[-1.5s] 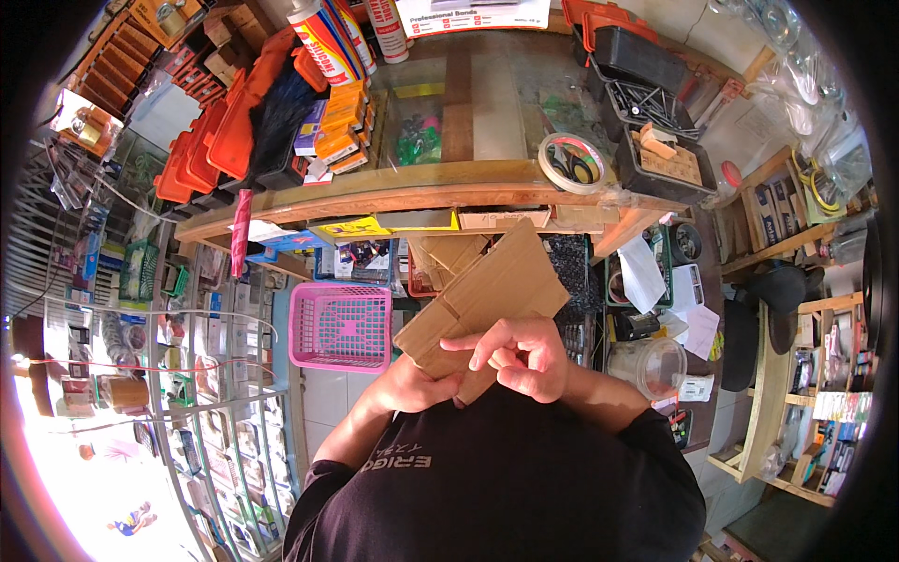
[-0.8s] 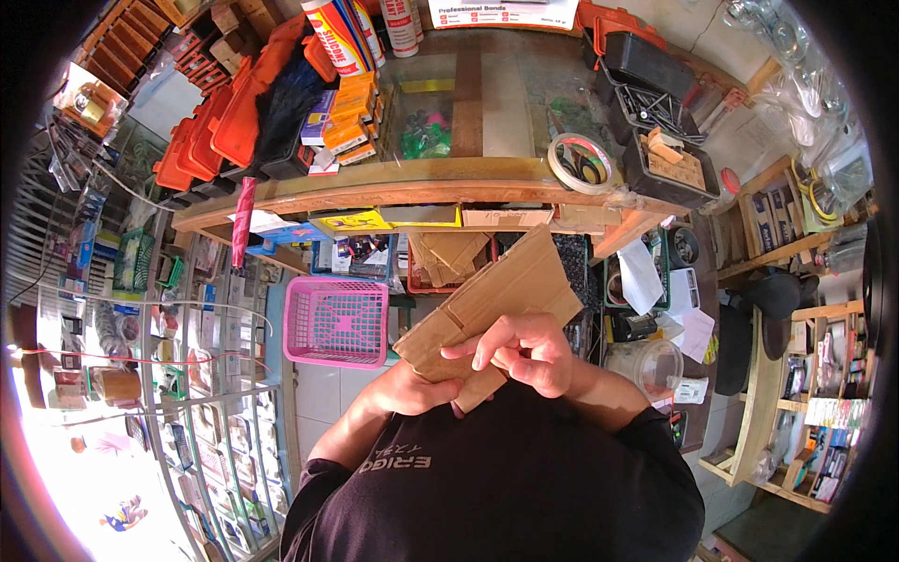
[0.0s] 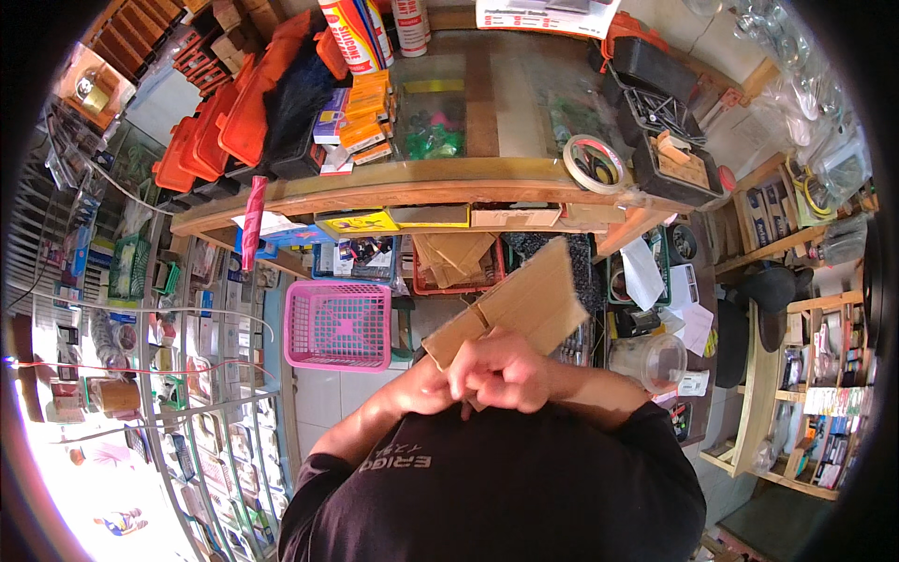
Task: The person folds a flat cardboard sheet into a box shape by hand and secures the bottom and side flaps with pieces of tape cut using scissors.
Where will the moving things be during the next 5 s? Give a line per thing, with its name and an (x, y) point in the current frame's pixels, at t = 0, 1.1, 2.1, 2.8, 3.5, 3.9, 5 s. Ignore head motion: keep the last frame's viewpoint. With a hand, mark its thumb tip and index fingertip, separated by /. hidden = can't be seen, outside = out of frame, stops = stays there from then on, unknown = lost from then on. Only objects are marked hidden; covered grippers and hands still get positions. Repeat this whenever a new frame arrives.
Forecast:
brown cardboard box: (517, 306) (393, 247) (394, 233) (394, 233) (360, 249) (358, 268) (415, 277)
left hand: (466, 387)/(488, 357) (416, 332)/(416, 294) (414, 315)/(405, 270) (417, 311)/(409, 268) (372, 296)/(345, 253) (373, 330)/(382, 309) (412, 333)/(425, 313)
right hand: (475, 391)/(466, 387) (371, 322)/(378, 315) (373, 311)/(377, 295) (373, 311)/(385, 295) (375, 314)/(389, 317) (520, 264)/(518, 266) (640, 205)/(641, 214)

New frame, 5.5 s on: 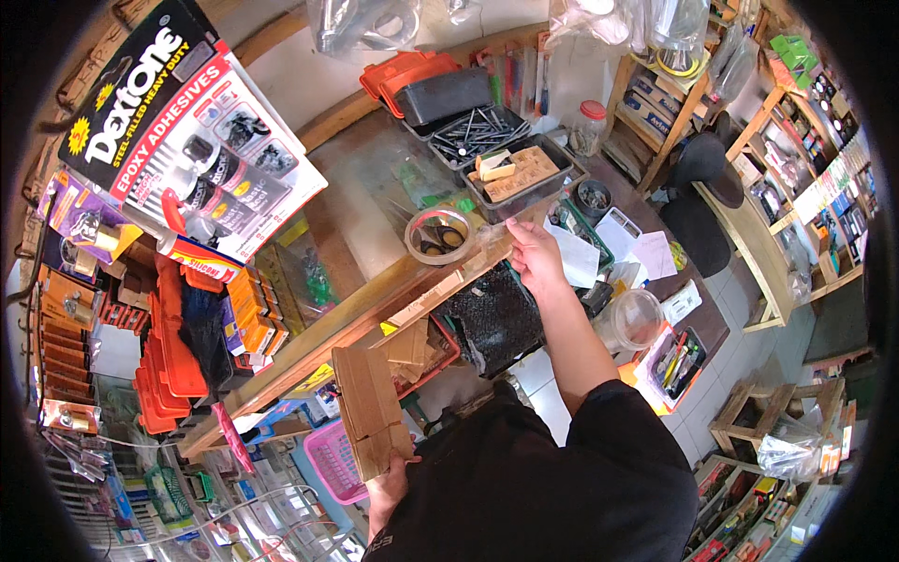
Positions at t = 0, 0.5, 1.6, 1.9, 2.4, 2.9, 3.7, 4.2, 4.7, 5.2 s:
brown cardboard box: (372, 410) (373, 409) (361, 425) (357, 446) (350, 456) (366, 465) (361, 462) (390, 446) (392, 412) (371, 389)
left hand: (393, 454)/(391, 432) (391, 454)/(386, 430) (366, 467)/(359, 410) (382, 495)/(310, 409) (404, 507)/(320, 436) (387, 497)/(341, 428) (388, 493)/(333, 426) (399, 487)/(373, 420) (348, 420)/(368, 379) (326, 410)/(351, 363)
right hand: (511, 218)/(514, 229) (525, 215)/(524, 232) (385, 430)/(368, 354) (384, 463)/(351, 379) (365, 476)/(333, 407) (380, 492)/(340, 439) (378, 467)/(336, 420) (392, 424)/(377, 397) (395, 372)/(389, 351) (387, 416)/(413, 325)

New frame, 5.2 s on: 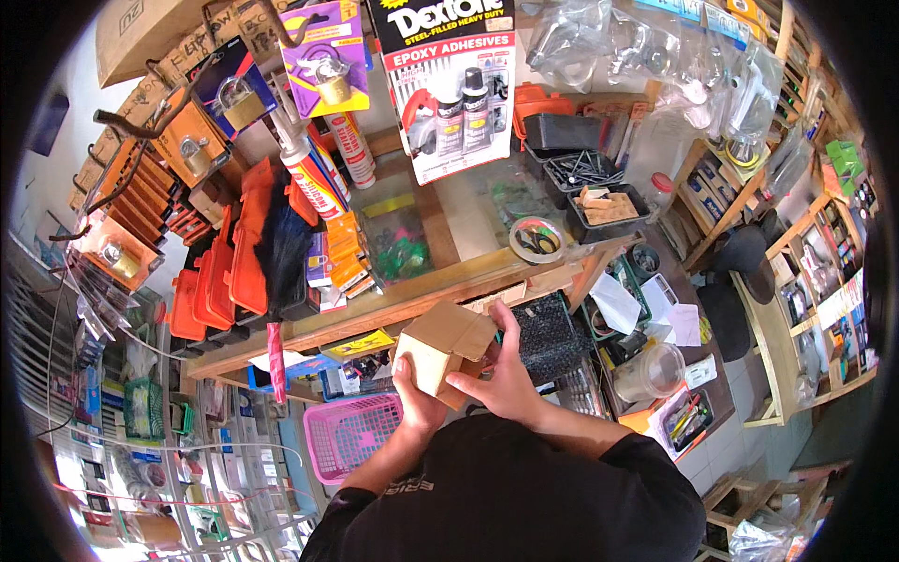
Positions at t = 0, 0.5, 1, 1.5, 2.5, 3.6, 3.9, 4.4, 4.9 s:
brown cardboard box: (444, 351) (456, 342) (492, 332) (448, 245) (454, 220) (451, 223) (444, 224) (452, 217) (445, 213)
left hand: (395, 359)/(425, 327) (408, 338)/(446, 317) (459, 334)/(480, 308) (458, 279)/(445, 223) (426, 248)/(430, 204) (432, 243)/(422, 245) (426, 249)/(408, 234) (427, 238)/(408, 213) (429, 244)/(393, 204)
right hand: (451, 380)/(502, 303) (471, 379)/(489, 326) (505, 362)/(518, 342) (482, 260)/(459, 282) (537, 272)/(547, 255) (522, 260)/(532, 239) (513, 258)/(521, 239) (530, 255)/(535, 246) (550, 262)/(550, 254)

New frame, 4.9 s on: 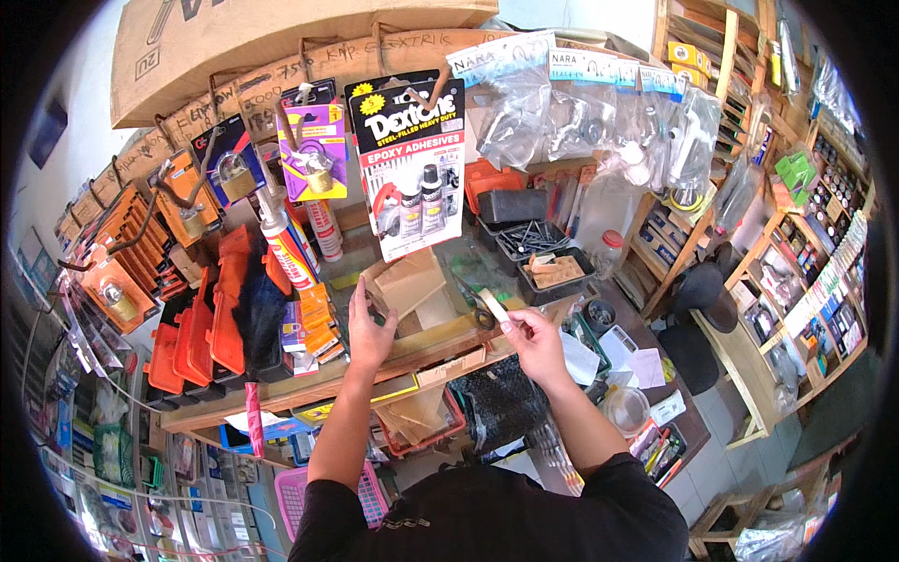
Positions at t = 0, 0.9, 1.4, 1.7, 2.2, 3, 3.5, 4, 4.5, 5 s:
brown cardboard box: (407, 285) (390, 278) stops
roll of clear tape: (493, 308) (453, 421) (414, 442) (414, 446) (411, 464) (413, 464) (424, 469) (428, 488) (430, 488) (425, 480)
left hand: (394, 314)/(360, 277) (410, 546)/(411, 550) outside outside (382, 461)/(376, 449) (402, 458)/(399, 452) (404, 451)/(406, 450) (392, 433)/(396, 432) (396, 431)/(401, 437) (399, 424)/(408, 432)
right hand: (504, 325)/(503, 318) (468, 423)/(463, 425) (427, 441)/(422, 442) (423, 451)/(422, 452) (414, 470)/(416, 469) (420, 479)/(428, 475) (431, 489)/(437, 483) (450, 518)/(451, 506) (494, 456)/(493, 458) (545, 513)/(552, 516)

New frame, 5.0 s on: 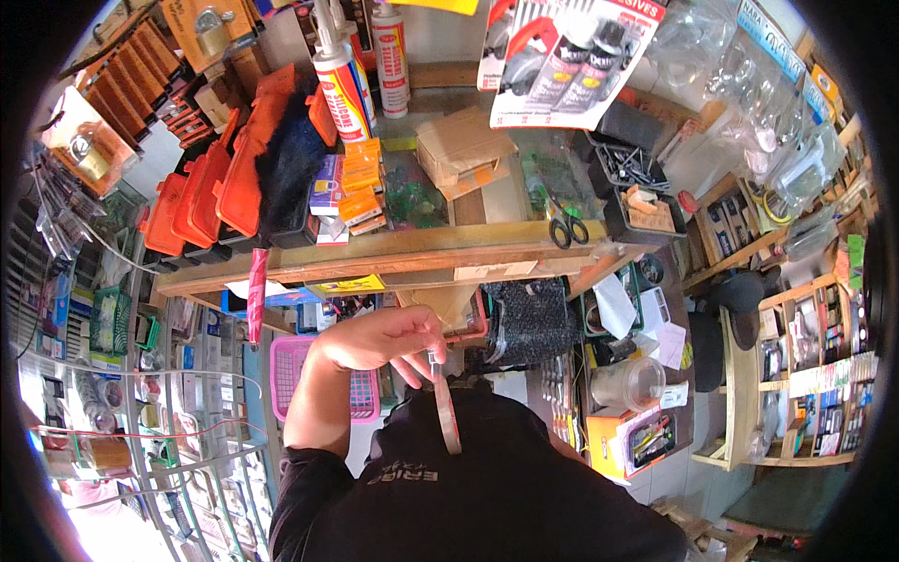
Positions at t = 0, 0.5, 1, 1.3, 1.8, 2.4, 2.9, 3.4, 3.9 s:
roll of clear tape: (445, 410) (453, 419) (443, 416) (444, 421) (460, 421) (455, 423) stops
black-handled scissors: (563, 222) (567, 222) (574, 224) (589, 268) (543, 364) (501, 371) (495, 375) stops
left hand: (434, 336)/(440, 345) (459, 335)/(462, 345) (441, 335)/(446, 344) (430, 340)/(434, 349) (451, 340)/(455, 351) (451, 346)/(451, 354) (455, 346)/(454, 354) (455, 348)/(455, 356) (460, 353)/(459, 361)
right hand: (526, 449)/(530, 454) (582, 220)/(591, 213) (584, 242)/(591, 222) (611, 301)/(594, 274) (587, 394)/(545, 359) (543, 400)/(497, 378) (542, 407)/(489, 381) stops

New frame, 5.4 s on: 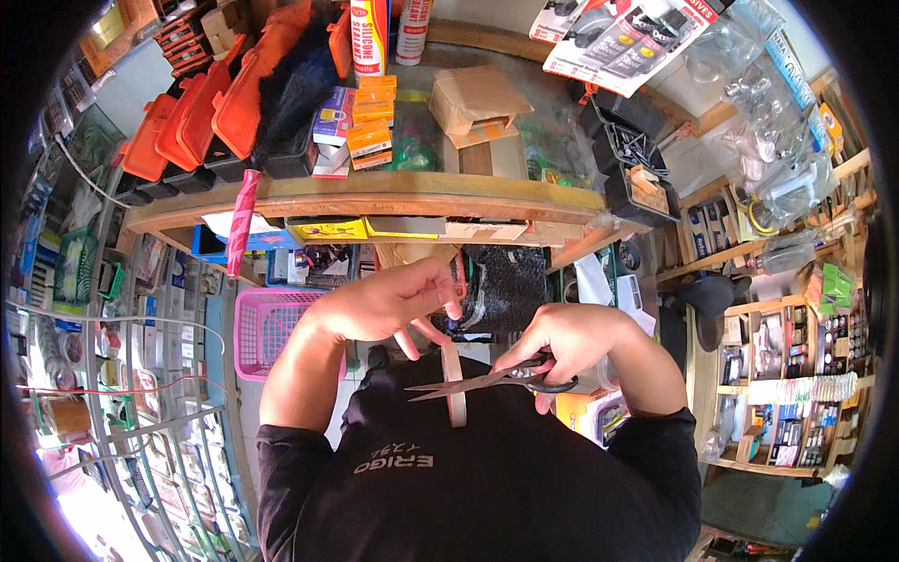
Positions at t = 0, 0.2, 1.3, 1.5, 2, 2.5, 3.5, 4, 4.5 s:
roll of clear tape: (454, 382) (451, 380) (442, 369) (445, 371) (443, 373) (444, 369) (567, 198) (586, 183) (586, 183)
black-handled scissors: (499, 378) (492, 382) (578, 220) (561, 193) (561, 170) (559, 171) (573, 176) (582, 179) (582, 179)
left hand: (452, 292)/(453, 303) (449, 289)/(450, 300) (425, 285)/(438, 287) (420, 285)/(428, 291) (412, 287)/(431, 288) (411, 284)/(432, 283) (377, 240)/(397, 247) (412, 272)/(437, 277) (461, 337)/(472, 318)
right hand: (542, 403)/(496, 373) (536, 417)/(493, 379) (577, 261)/(585, 228) (552, 220)/(576, 199) (559, 189)/(578, 177) (560, 187)/(572, 173) (557, 234)/(562, 231) (500, 245)/(493, 246) (486, 320)/(482, 311)

